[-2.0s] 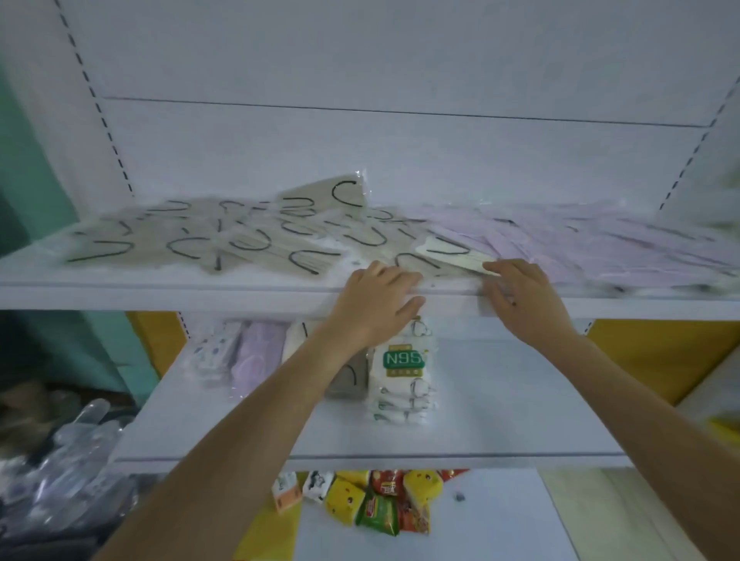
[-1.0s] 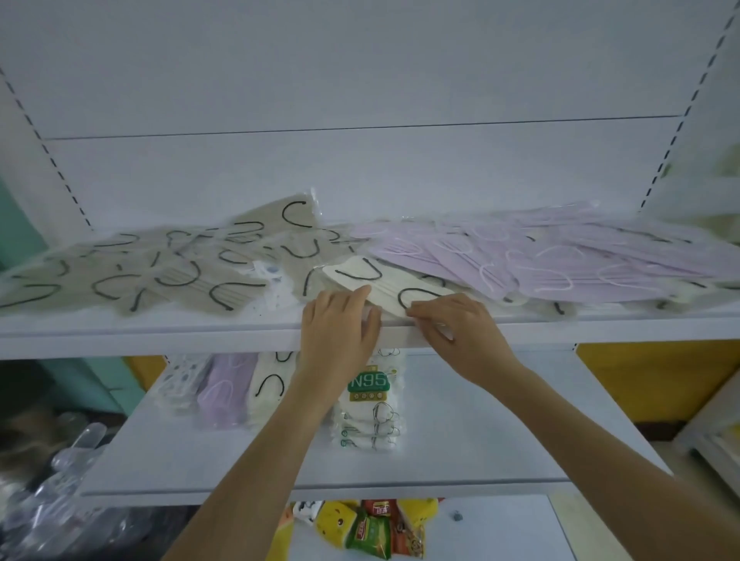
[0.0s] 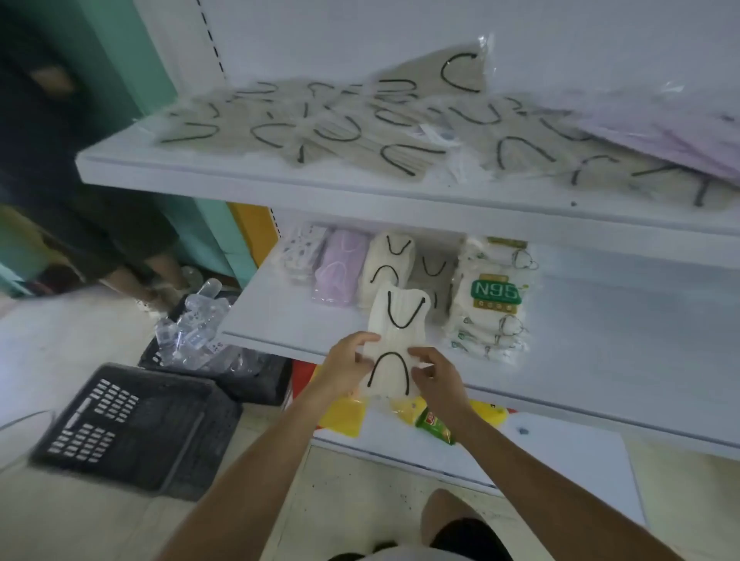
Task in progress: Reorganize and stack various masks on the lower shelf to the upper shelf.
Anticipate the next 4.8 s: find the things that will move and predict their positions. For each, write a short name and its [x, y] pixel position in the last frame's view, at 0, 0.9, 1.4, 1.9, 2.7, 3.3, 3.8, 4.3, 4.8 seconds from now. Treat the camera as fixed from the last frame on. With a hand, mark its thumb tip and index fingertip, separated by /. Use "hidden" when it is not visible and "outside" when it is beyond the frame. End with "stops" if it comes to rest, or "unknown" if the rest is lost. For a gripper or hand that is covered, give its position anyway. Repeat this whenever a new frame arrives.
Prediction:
white mask with black ear loops: [395, 340] [387, 264] [398, 268] stops
bunch of purple masks: [676, 135] [676, 135] [676, 135] [676, 135] outside [712, 164] [652, 124] [656, 114] [638, 120]
left hand: [367, 362]/[379, 337] [368, 278]/[368, 265] [395, 338]/[394, 315] [713, 268]/[696, 245] outside outside [671, 141]/[661, 93] [671, 144]/[655, 82] [692, 102]/[678, 89]
right hand: [415, 369]/[406, 353] [396, 282]/[398, 263] [399, 303]/[383, 273] outside outside outside outside outside outside

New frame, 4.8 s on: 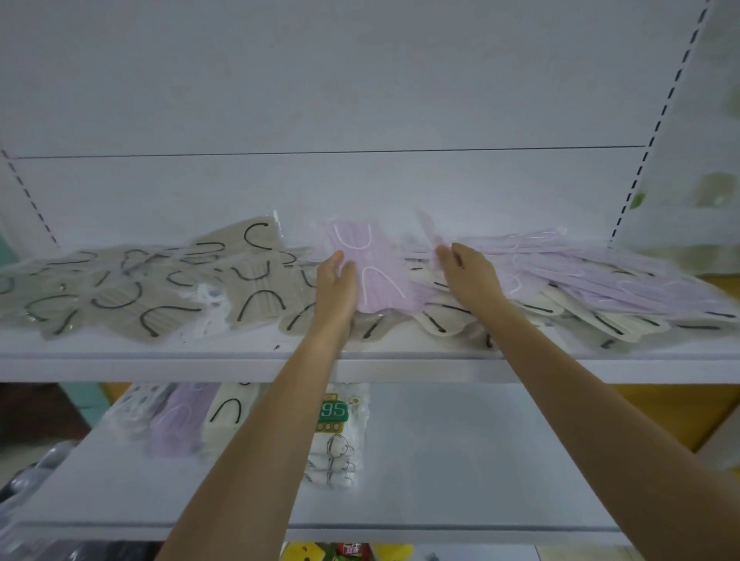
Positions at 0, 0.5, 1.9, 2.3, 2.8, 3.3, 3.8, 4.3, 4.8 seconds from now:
bunch of purple masks: [368, 266] [356, 254] [335, 256] [332, 256] [359, 246] [378, 250] [386, 235] [412, 223] [411, 254]
left hand: [354, 265]/[356, 254] [341, 283]/[332, 245] [335, 284]/[314, 253] [332, 280]/[306, 256] [349, 278]/[325, 234] [366, 278]/[372, 249] [374, 273]/[359, 226] [401, 263]/[370, 232] [385, 293]/[368, 259]
right hand: [443, 246]/[448, 272] [411, 305]/[413, 276] [397, 271]/[398, 267] [423, 240]/[426, 252] [401, 273]/[404, 261] [490, 266]/[482, 279] [410, 279]/[430, 232] [442, 251]/[434, 231] [438, 292]/[439, 262]

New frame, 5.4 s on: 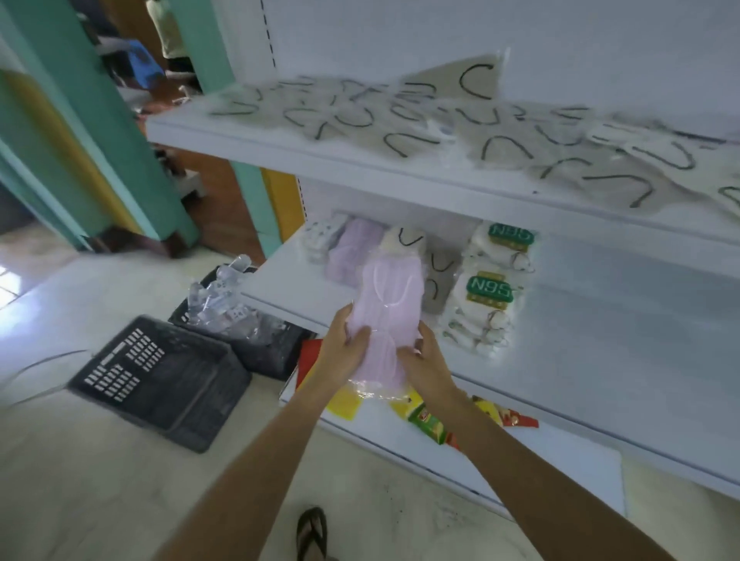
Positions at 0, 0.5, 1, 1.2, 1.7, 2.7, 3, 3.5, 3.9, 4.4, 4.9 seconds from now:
bunch of purple masks: [386, 322] [341, 267] [356, 242] [355, 242] [353, 255] stops
left hand: [364, 327]/[358, 306] [315, 284]/[316, 263] [345, 248]/[349, 242] [343, 249]/[347, 242] [313, 284]/[320, 271] outside outside outside outside outside outside
right hand: [400, 350]/[404, 318] [347, 291]/[361, 275] [353, 257]/[357, 257] [351, 250]/[357, 249] [353, 283]/[360, 263] outside outside outside outside outside outside

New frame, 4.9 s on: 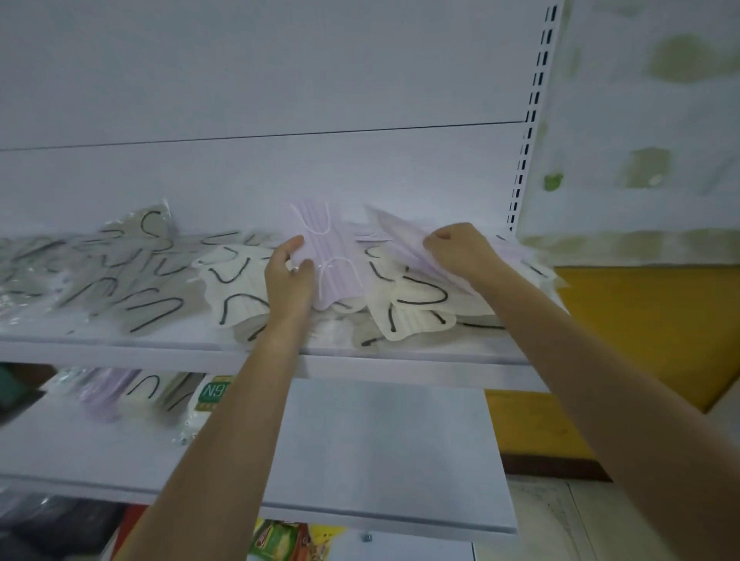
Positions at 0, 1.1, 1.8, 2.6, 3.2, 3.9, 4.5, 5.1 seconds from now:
bunch of purple masks: [327, 252] [324, 252] [347, 251] [338, 244] [308, 233] [288, 224] [223, 237] [219, 231]
left hand: [304, 263]/[301, 235] [302, 275]/[301, 241] [329, 272]/[331, 239] [325, 239]/[323, 236] [303, 264]/[280, 222] [300, 234]/[294, 226] [215, 248]/[218, 236] [210, 216]/[226, 228]
right hand: [433, 243]/[442, 250] [404, 272]/[411, 287] [374, 253]/[366, 242] [379, 246]/[389, 253] [388, 248]/[395, 230] [304, 265]/[309, 268] [346, 242]/[353, 228] [270, 205]/[275, 208]

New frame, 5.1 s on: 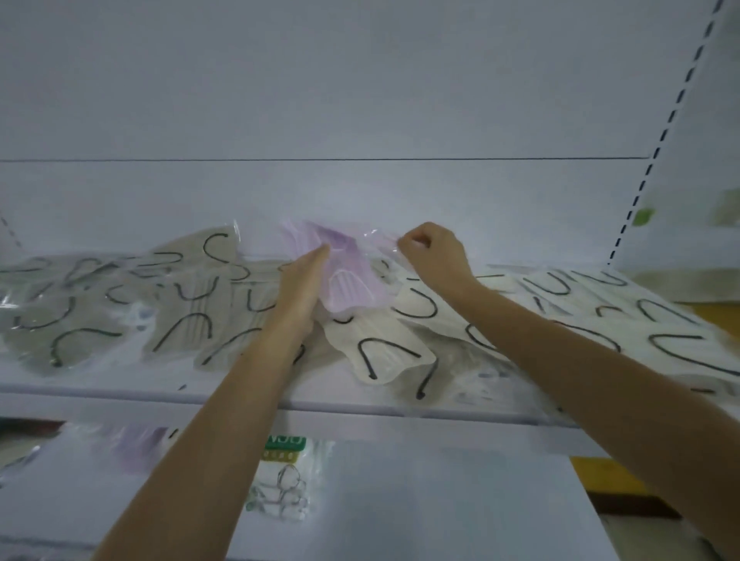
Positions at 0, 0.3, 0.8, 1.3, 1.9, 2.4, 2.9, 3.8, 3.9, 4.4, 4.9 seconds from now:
bunch of purple masks: [343, 266] [343, 260] [288, 298] outside [33, 507] [131, 412] [114, 408] [105, 429] stops
left hand: [336, 248]/[339, 260] [326, 272]/[331, 238] [276, 329]/[250, 271] outside outside/[4, 522] [126, 425]/[137, 413] [86, 438]/[95, 415] outside outside outside outside
right hand: [403, 239]/[403, 242] [367, 257]/[381, 243] [319, 324]/[332, 266] outside/[62, 525] [42, 551]/[85, 507] [138, 421]/[154, 409] [122, 433]/[138, 408] outside/[12, 345] outside/[26, 329] outside outside/[3, 275]

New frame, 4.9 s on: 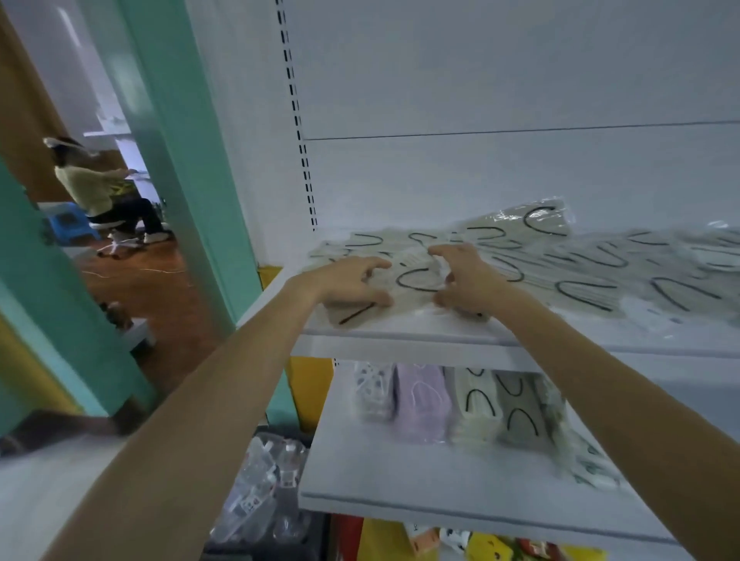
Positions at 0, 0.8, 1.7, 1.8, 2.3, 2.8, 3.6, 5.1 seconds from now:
bunch of grey masks with black ear loops: [393, 287] [358, 245] [296, 230] [297, 235] [314, 238] [338, 246] [348, 247] [319, 239]
left hand: [395, 298]/[391, 263] [337, 242]/[330, 220] [290, 260]/[263, 223] [289, 261]/[262, 230] [299, 252]/[288, 226] [320, 259]/[290, 220] [341, 235]/[329, 228] [306, 250]/[299, 224]
right hand: [433, 297]/[427, 248] [453, 253]/[462, 267] [366, 293]/[365, 272] [366, 281]/[366, 269] [408, 217]/[408, 225] [405, 255]/[421, 241] [376, 232]/[373, 243] [386, 264]/[396, 269]

